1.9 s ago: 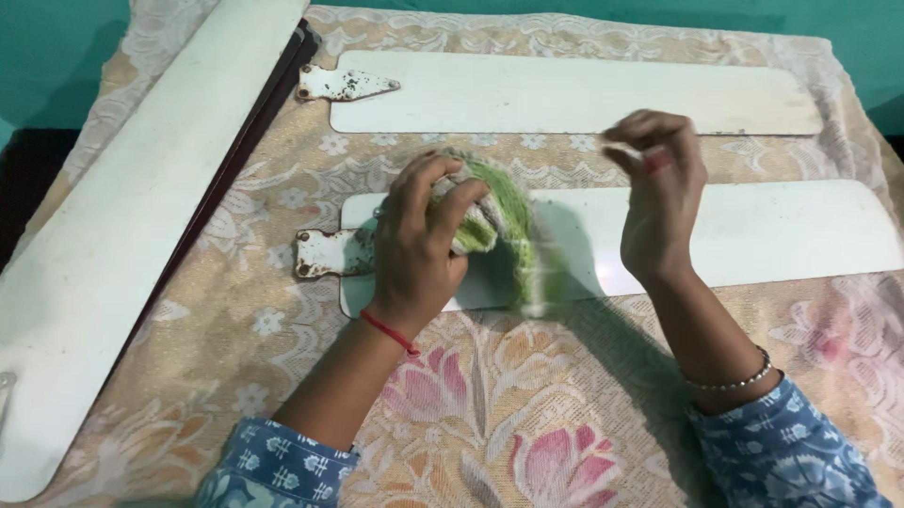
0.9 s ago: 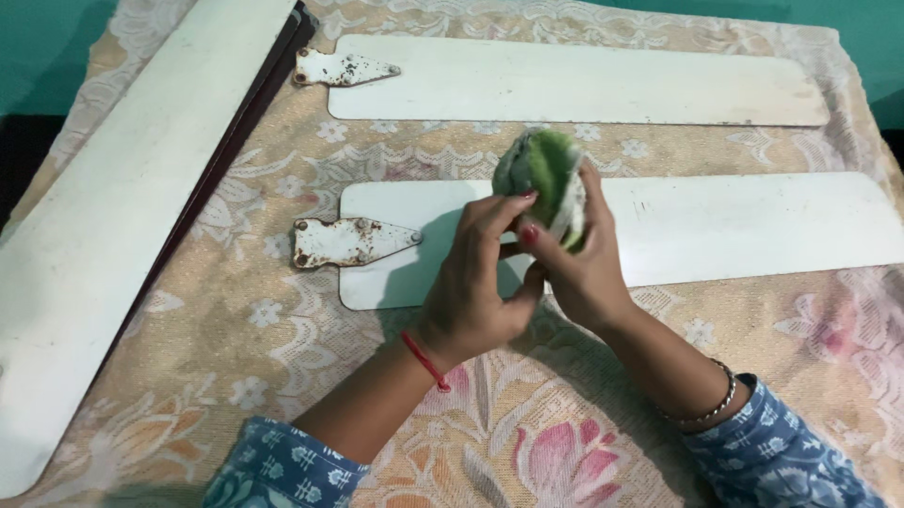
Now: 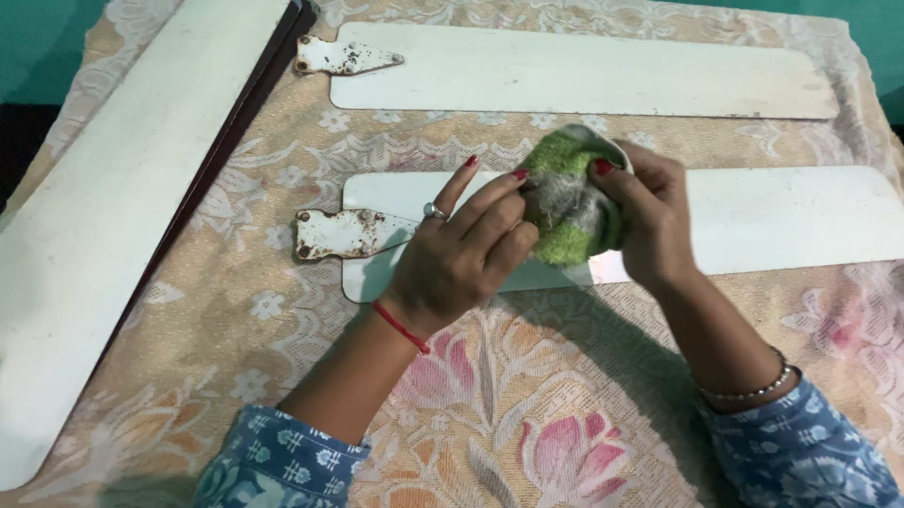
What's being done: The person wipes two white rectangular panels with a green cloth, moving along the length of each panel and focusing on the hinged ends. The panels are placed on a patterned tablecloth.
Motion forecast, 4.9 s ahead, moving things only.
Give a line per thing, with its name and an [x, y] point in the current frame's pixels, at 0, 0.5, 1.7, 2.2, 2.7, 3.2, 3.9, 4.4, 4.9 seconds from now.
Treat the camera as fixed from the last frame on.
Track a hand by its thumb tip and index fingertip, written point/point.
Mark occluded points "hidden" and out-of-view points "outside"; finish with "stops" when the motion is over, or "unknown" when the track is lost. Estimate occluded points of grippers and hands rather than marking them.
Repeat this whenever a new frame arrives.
green and grey cloth: [572, 195] [537, 233] [552, 192] [470, 229] [455, 209] [396, 195] [404, 203] [393, 195] [385, 197]
white fan blade with rusty bracket: [610, 227] [610, 227] [610, 227] [603, 225] [590, 222] [585, 223] stops
left hand: [526, 236]/[525, 233] [504, 226]/[476, 186] [551, 245]/[506, 193] [398, 275]/[355, 171] [396, 275]/[344, 194] [384, 275]/[346, 189] [377, 273]/[318, 198] [376, 271]/[312, 206] [378, 268]/[310, 192]
right hand: [598, 174]/[592, 133] [573, 238]/[559, 173] [562, 230]/[550, 170] [465, 275]/[455, 238] [463, 252]/[425, 193] [421, 231]/[366, 186] [444, 227]/[379, 196] [428, 214]/[365, 199] [416, 213]/[357, 198]

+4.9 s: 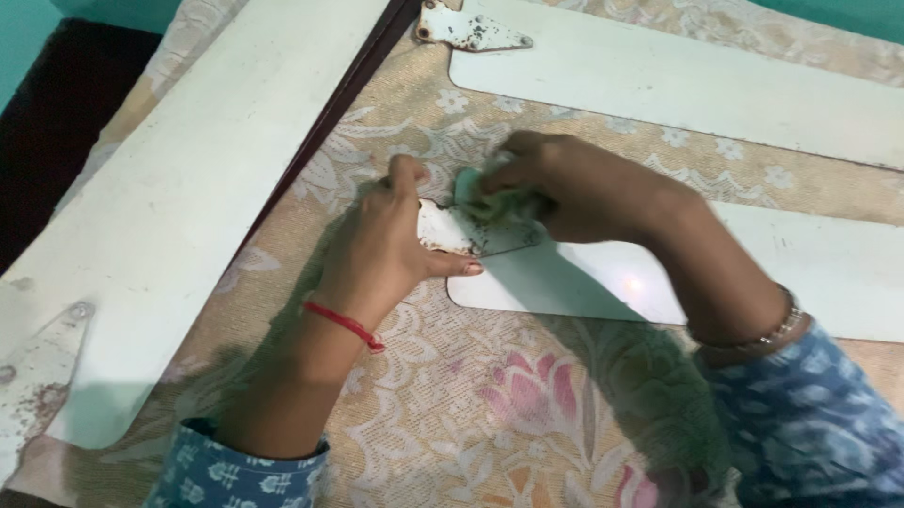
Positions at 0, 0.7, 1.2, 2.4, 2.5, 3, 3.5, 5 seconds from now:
green and grey cloth: [503, 195] [556, 217] [484, 229] [420, 216] [417, 217] [407, 211] [403, 215] [446, 212]
left hand: [480, 269]/[419, 174] [440, 258]/[424, 204] [435, 257]/[420, 202] [398, 263]/[407, 199] [400, 257]/[413, 194] [395, 262]/[403, 168] [383, 266]/[387, 159] [419, 259]/[429, 194]
right hand: [531, 218]/[473, 191] [578, 244]/[522, 215] [520, 261]/[456, 229] [471, 247]/[396, 198] [465, 243]/[395, 203] [435, 254]/[393, 187] [438, 250]/[402, 190] [494, 232]/[443, 192]

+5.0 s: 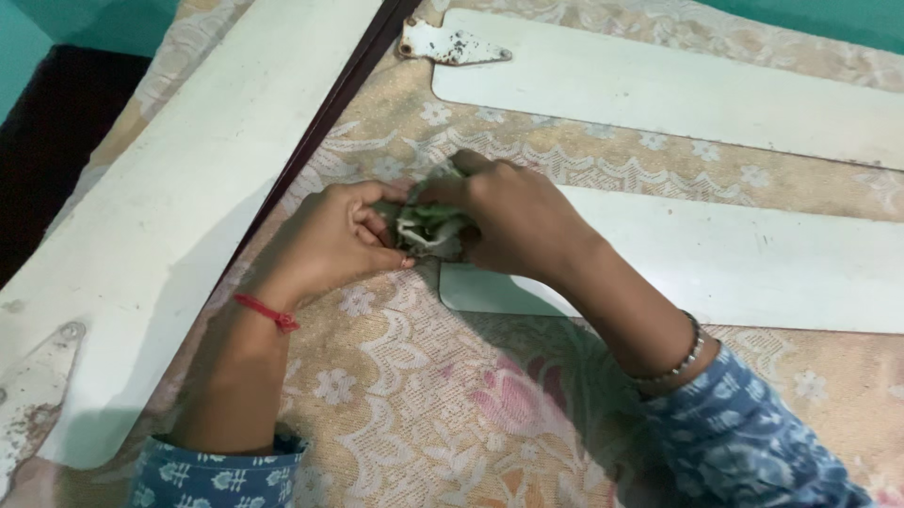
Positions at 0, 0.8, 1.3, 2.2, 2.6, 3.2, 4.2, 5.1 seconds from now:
green and grey cloth: [432, 220] [478, 233] [500, 230] [446, 233] [459, 267] [495, 279] [485, 286] [439, 279]
right hand: [480, 238]/[428, 201] [520, 240]/[457, 236] [529, 253]/[480, 222] [484, 258]/[434, 223] [493, 274]/[431, 249] [487, 326]/[480, 283] [511, 318]/[481, 259] [470, 312]/[431, 258]

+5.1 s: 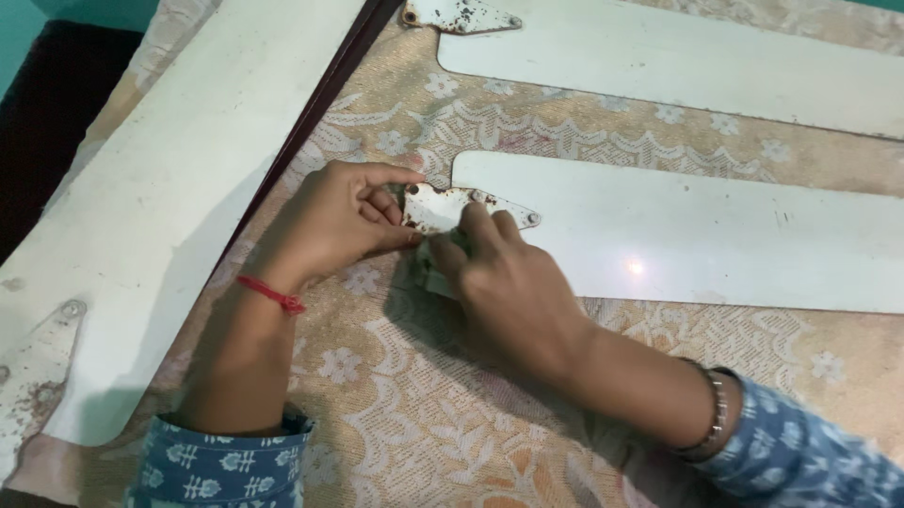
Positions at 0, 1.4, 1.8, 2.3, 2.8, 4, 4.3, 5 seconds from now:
green and grey cloth: [446, 261] [568, 239] [514, 280] [557, 274] [559, 213] [520, 179] [486, 173] [478, 162]
white fan blade with rusty bracket: [709, 240] [725, 246] [731, 245] [737, 247] [739, 244] stops
left hand: [414, 243]/[422, 185] [414, 244]/[424, 184] [504, 209]/[478, 140] [509, 283]/[477, 159] [509, 303]/[472, 151] [505, 286]/[438, 101] [500, 286]/[446, 99] [501, 285]/[447, 102]
right hand: [478, 295]/[439, 239] [582, 279]/[558, 230] [535, 329]/[490, 277] [564, 316]/[525, 275] [592, 247]/[546, 198] [531, 204]/[487, 191] [487, 195]/[449, 172] [498, 181]/[459, 145]

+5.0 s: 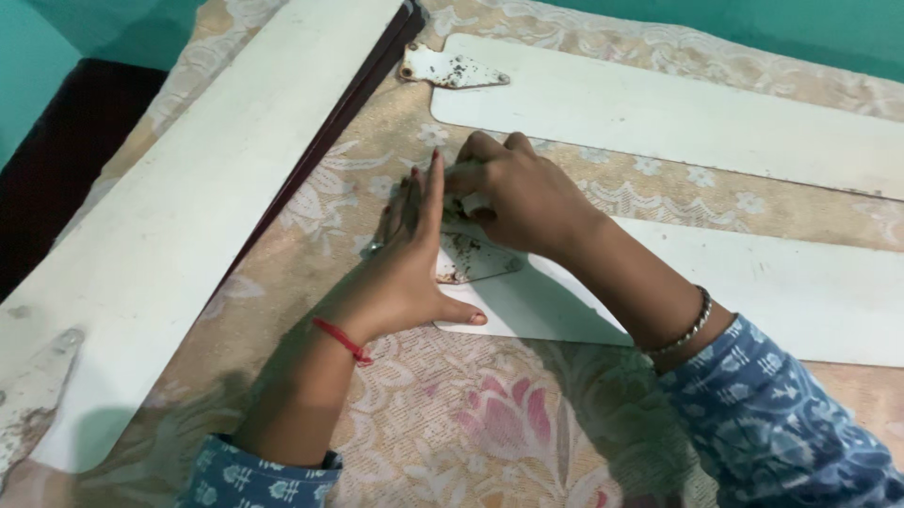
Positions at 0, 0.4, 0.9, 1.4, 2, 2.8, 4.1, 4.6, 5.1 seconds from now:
green and grey cloth: [463, 206] [477, 202] [509, 219] [543, 244] [544, 239] [549, 224] [583, 260] [580, 266] [577, 264]
white fan blade with rusty bracket: [702, 289] [698, 289] [698, 290] [700, 294] [691, 293] [682, 288] [704, 290] stops
left hand: [483, 325]/[433, 152] [477, 331]/[437, 170] [487, 333]/[444, 202] [502, 335]/[458, 195] [531, 312]/[477, 210] [535, 306]/[480, 205] [600, 327]/[542, 198] [588, 313]/[543, 197] [576, 311]/[545, 197]
right hand: [482, 224]/[446, 190] [494, 222]/[455, 196] [512, 232]/[476, 207] [556, 271]/[519, 240] [550, 265]/[519, 228] [556, 243]/[545, 197] [581, 275]/[572, 237] [583, 283]/[578, 235] [582, 291]/[576, 240]

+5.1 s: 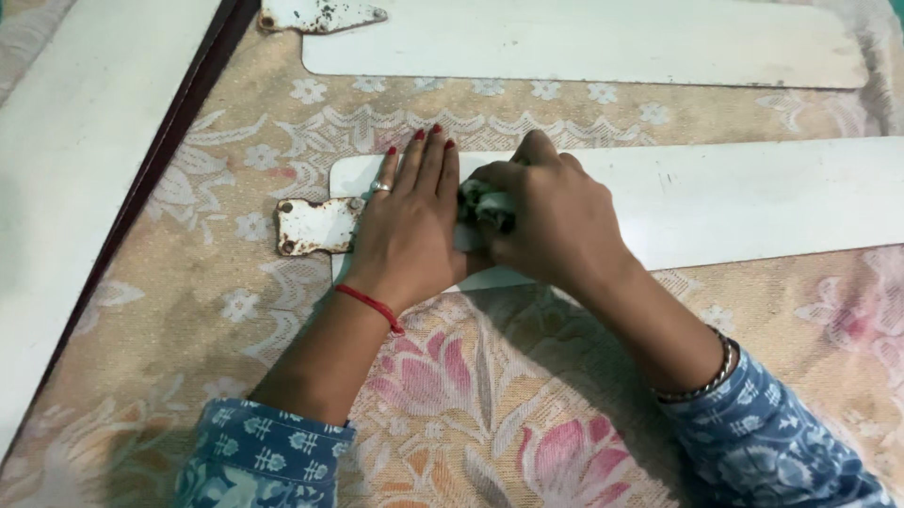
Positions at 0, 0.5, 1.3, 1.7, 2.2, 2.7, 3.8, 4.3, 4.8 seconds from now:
green and grey cloth: [487, 206] [480, 202] [544, 163] [522, 202] [528, 200] [547, 189] [586, 158] [552, 155] [560, 166]
white fan blade with rusty bracket: [610, 212] [616, 210] [639, 212] [638, 210] [639, 213] [643, 212] [573, 220] stops
left hand: [497, 255]/[446, 141] [498, 250]/[446, 132] [546, 262]/[468, 130] [524, 250]/[470, 125] [538, 263]/[483, 109] [544, 296]/[517, 135] [496, 225]/[470, 163] [546, 266]/[496, 133] [565, 273]/[505, 139]
right hand: [498, 233]/[483, 181] [488, 226]/[473, 178] [541, 183]/[548, 140] [517, 230]/[514, 191] [520, 217]/[520, 178] [549, 215]/[540, 170] [574, 179]/[587, 126] [542, 178]/[544, 129] [565, 193]/[562, 140]

